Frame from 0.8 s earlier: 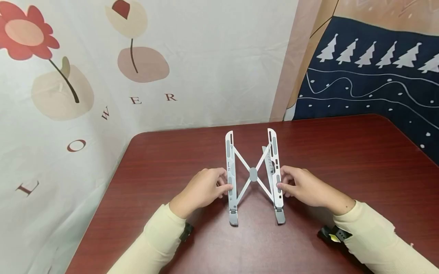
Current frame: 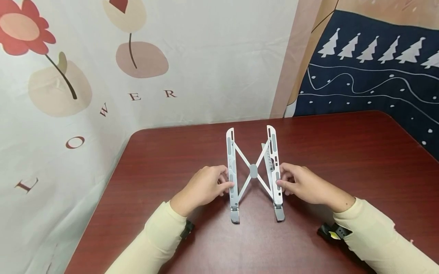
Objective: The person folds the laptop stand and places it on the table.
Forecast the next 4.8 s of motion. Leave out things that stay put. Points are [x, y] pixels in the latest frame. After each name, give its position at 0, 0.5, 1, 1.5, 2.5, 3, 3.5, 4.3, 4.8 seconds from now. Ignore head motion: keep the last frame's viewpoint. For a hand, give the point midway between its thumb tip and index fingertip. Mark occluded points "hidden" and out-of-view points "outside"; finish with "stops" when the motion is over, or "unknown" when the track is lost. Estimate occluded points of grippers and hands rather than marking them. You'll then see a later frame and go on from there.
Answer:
left hand: [226, 185] [227, 186] [228, 186] [229, 188] [230, 189] [231, 189] [232, 190] [234, 192] [235, 193]
right hand: [271, 182] [271, 183] [270, 184] [269, 185] [267, 186] [266, 187] [265, 188] [264, 190] [263, 191]

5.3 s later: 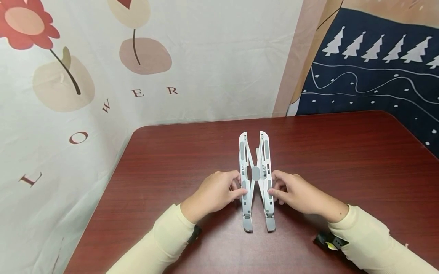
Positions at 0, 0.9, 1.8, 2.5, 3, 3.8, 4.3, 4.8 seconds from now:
right hand: [263, 190] [261, 193] [258, 195] [257, 197] [257, 197] [256, 197] [256, 197] [261, 184]

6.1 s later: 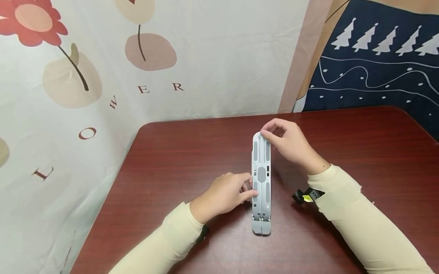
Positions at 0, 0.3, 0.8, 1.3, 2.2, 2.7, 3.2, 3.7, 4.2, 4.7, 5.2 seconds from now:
silver folding laptop stand: [261, 175] [261, 175] [261, 175] [263, 174] [262, 174] [261, 173] [260, 171] [258, 169] stops
left hand: [249, 194] [249, 193] [247, 207] [246, 209] [241, 206] [237, 202] [235, 197] [232, 193] stops
right hand: [256, 132] [255, 132] [256, 133] [259, 133] [264, 134] [266, 133] [268, 132] stops

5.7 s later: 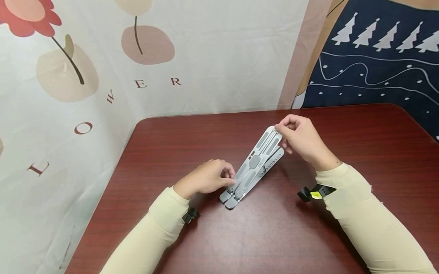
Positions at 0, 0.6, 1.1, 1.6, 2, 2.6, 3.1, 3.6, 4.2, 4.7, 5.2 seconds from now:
left hand: [228, 182] [236, 179] [236, 180] [234, 177] [232, 175] [231, 174] [231, 173] stops
right hand: [271, 128] [270, 128] [270, 128] [272, 129] [272, 130] [274, 132] [276, 133] [277, 133] [280, 127] [287, 135] [282, 149]

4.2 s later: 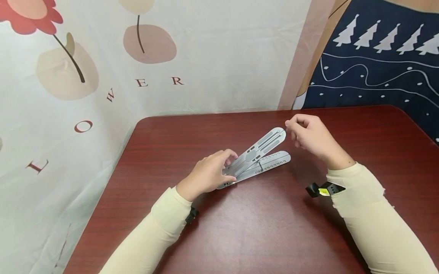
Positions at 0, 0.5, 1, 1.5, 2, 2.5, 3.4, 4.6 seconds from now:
right hand: [281, 127] [288, 135] [283, 150] [279, 155] [279, 158] [280, 158] [283, 164] [288, 182]

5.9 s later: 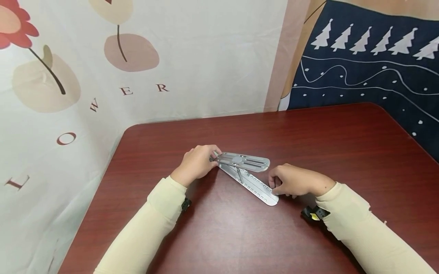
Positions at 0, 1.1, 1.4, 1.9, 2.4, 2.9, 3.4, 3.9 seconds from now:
left hand: [214, 159] [215, 159] [217, 159] [220, 159] [223, 159] [225, 159] [226, 163] [223, 167]
right hand: [269, 192] [261, 201] [258, 204] [254, 209] [252, 213] [251, 216] [252, 213] [251, 184]

